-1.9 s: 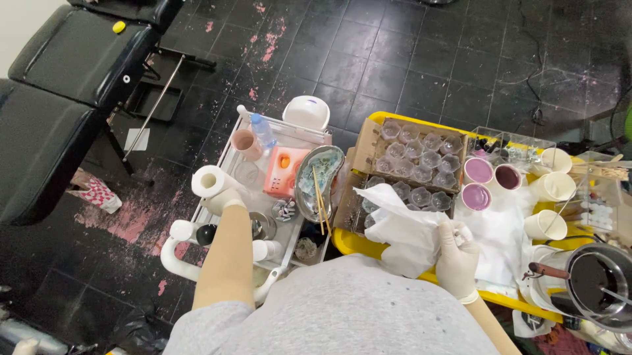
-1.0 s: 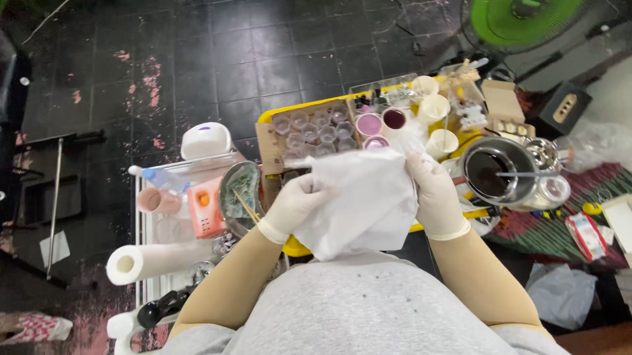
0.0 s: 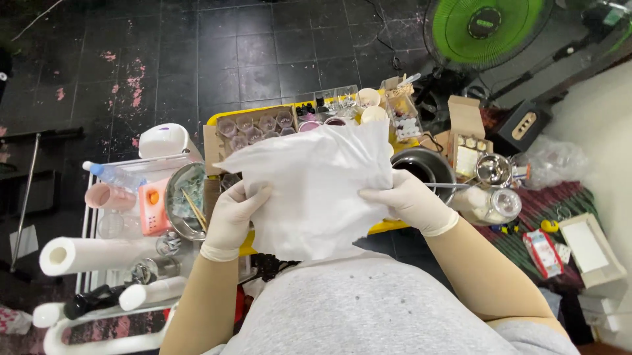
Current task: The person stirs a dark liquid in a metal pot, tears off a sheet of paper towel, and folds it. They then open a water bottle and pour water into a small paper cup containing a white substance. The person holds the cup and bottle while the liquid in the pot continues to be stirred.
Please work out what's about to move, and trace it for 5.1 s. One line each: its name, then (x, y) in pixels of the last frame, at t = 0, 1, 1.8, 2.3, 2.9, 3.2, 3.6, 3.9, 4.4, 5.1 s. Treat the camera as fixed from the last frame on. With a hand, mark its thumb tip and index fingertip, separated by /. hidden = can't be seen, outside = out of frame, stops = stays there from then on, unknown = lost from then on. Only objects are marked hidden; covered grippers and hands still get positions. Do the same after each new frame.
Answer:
white paper towel sheet: (314, 189) (339, 188) (326, 173) (322, 170) (325, 175) (325, 178) (323, 178) (312, 179) (302, 193) (304, 190)
left hand: (267, 192)/(271, 184) (247, 187)/(264, 183) (276, 194)/(265, 150) (260, 187)/(264, 169) (259, 182)/(261, 156) (260, 196)/(274, 184) (260, 189)/(256, 155) (261, 205)/(246, 148) (287, 223)/(311, 180) (294, 207)/(298, 200)
right hand: (363, 192)/(356, 188) (409, 169)/(395, 179) (385, 184)/(375, 158) (384, 181)/(382, 148) (385, 204)/(387, 153) (381, 210)/(385, 153) (385, 209)/(396, 149) (383, 207)/(392, 153) (322, 221)/(313, 206) (315, 195)/(314, 189)

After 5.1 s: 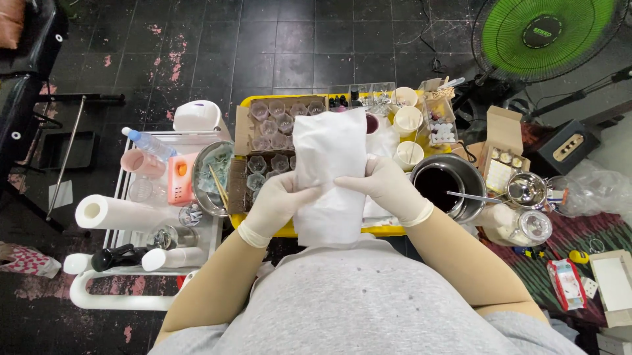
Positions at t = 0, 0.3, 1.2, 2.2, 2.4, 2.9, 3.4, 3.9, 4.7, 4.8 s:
white paper towel sheet: (330, 176) (327, 182) (346, 192) (415, 204) (423, 211) (407, 235) (399, 228) (419, 178) (379, 182) (385, 182)
small hexagonal glass jar: (316, 107) (316, 107) (316, 107) (316, 107) (316, 107) (323, 104) (330, 101) (324, 106) (369, 197) (377, 197)
left hand: (318, 191)/(322, 185) (296, 191)/(309, 181) (328, 193)/(325, 168) (326, 143)/(329, 130) (322, 125)/(309, 113) (339, 112)/(318, 102) (338, 110)/(314, 101) (334, 116)/(326, 103) (367, 217)/(375, 185) (366, 215)/(380, 189)
right hand: (341, 182)/(340, 177) (353, 182)/(341, 177) (393, 141)/(361, 139) (437, 210)/(424, 195) (440, 216)/(432, 202) (425, 245)/(419, 231) (415, 236)/(405, 224) (425, 200)/(424, 180) (393, 164)/(358, 177) (405, 158)/(358, 169)

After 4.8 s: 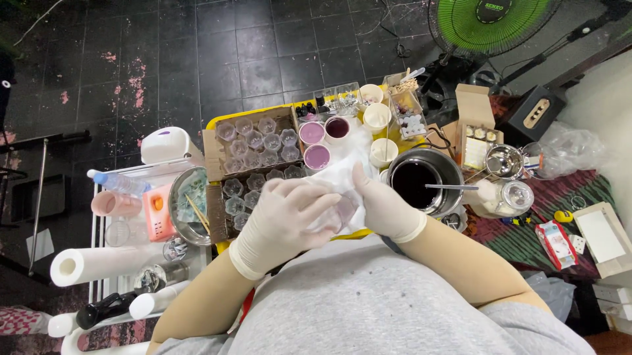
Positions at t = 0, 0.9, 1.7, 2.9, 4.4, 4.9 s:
white paper towel sheet: (346, 187) (389, 196) (343, 222) (338, 204) (342, 200) (342, 200)
small hexagonal glass jar: (332, 212) (292, 199) (322, 188) (315, 179) stops
clear plastic water bottle: (123, 184) (123, 184) (123, 184) (123, 184) (147, 173) (112, 147)
blue bottle cap: (101, 177) (101, 177) (101, 177) (101, 177) hidden (87, 147)
left hand: (330, 226)/(337, 200) (298, 216)/(294, 184) (329, 196)/(323, 169) (308, 198)/(297, 182) (137, 166)/(120, 163) (105, 139)/(86, 141)
right hand: (360, 161)/(318, 179) (388, 206)/(378, 187) (344, 237)/(337, 224) (344, 219)/(335, 205) (295, 203)/(284, 196) (279, 181)/(268, 176)

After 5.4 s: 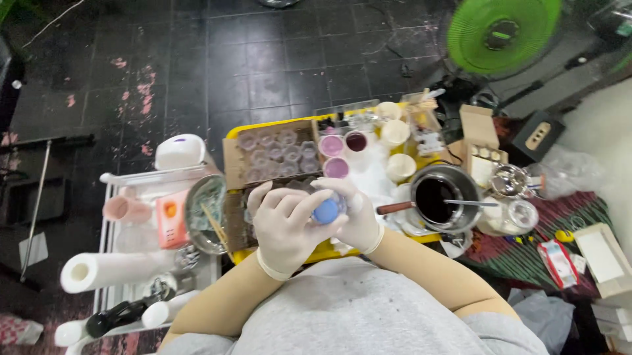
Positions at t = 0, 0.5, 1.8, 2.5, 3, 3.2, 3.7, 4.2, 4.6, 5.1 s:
clear plastic water bottle: (328, 206) (427, 231) (381, 234) (341, 227) (309, 229) (308, 227) (312, 221) (313, 217) stops
blue bottle cap: (325, 210) (383, 215) (372, 216) (398, 192) (377, 212) (372, 217) stops
left hand: (343, 213)/(326, 194) (403, 270)/(359, 189) (377, 260)/(379, 218) (353, 252)/(345, 211) (326, 253)/(315, 223) (327, 251)/(316, 221) (328, 246)/(316, 214) stops
right hand: (309, 220)/(320, 183) (385, 259)/(383, 200) (407, 250)/(384, 239) (409, 210)/(401, 192) (382, 219)/(382, 205) (384, 221)/(376, 210) (404, 143)/(403, 143) (403, 144)/(402, 144) (400, 140)/(403, 144) (400, 137)/(403, 140)

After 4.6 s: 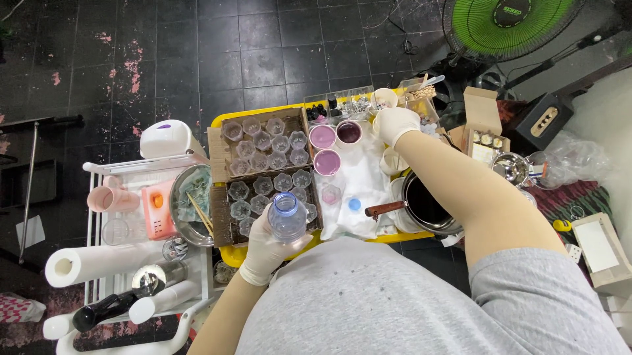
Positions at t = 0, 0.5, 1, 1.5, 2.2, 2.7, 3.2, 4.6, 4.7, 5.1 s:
clear plastic water bottle: (287, 218) (287, 217) (288, 220) (287, 216) (338, 213) (328, 216) (339, 213) (431, 224) (438, 226) (440, 222)
small white paper cup: (380, 123) (381, 126) (380, 123) (397, 128) (401, 208) (452, 222) (491, 225) (533, 221) (528, 221) (525, 219)
left hand: (310, 238)/(296, 206) (310, 239)/(296, 205) (310, 240)/(296, 204) (313, 236)/(299, 207) (357, 240)/(353, 198) (349, 244)/(347, 209) (356, 241)/(352, 208) (446, 244)/(435, 208) (443, 245)/(440, 212) (430, 242)/(437, 207)
right hand: (382, 124)/(385, 127) (382, 121)/(385, 123) (382, 128)/(387, 124) (414, 136)/(414, 129) (391, 235)/(403, 218) (469, 228)/(446, 184) (504, 226)/(483, 183) (486, 235)/(496, 192) (483, 234)/(494, 193) (481, 231)/(487, 193)

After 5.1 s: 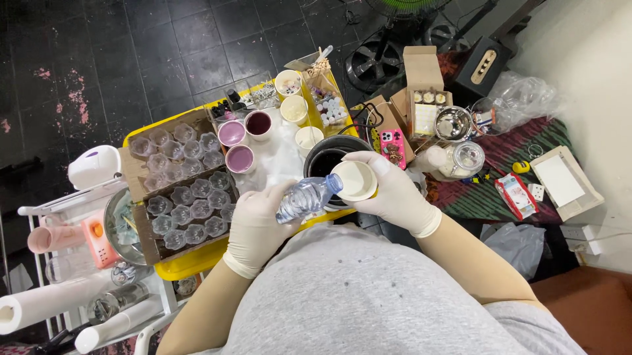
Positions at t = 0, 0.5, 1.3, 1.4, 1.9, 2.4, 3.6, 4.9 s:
clear plastic water bottle: (305, 198) (304, 198) (302, 194) (302, 195) (303, 194) (303, 195) (324, 193) (281, 178)
small white paper cup: (354, 181) (354, 182) (357, 183) (357, 183) (358, 185) (360, 186) (380, 190) (398, 187)
left hand: (301, 220)/(296, 184) (294, 222)/(292, 182) (287, 221)/(290, 176) (288, 221)/(290, 176) (285, 218)/(290, 175) (284, 220)/(290, 174) (315, 216)/(316, 174) (300, 203)/(287, 161)
right hand: (345, 200)/(345, 161) (345, 200)/(346, 159) (349, 203)/(348, 161) (349, 204)/(348, 162) (349, 205)/(348, 163) (348, 209)/(348, 165) (365, 214)/(374, 166) (384, 202)/(396, 169)

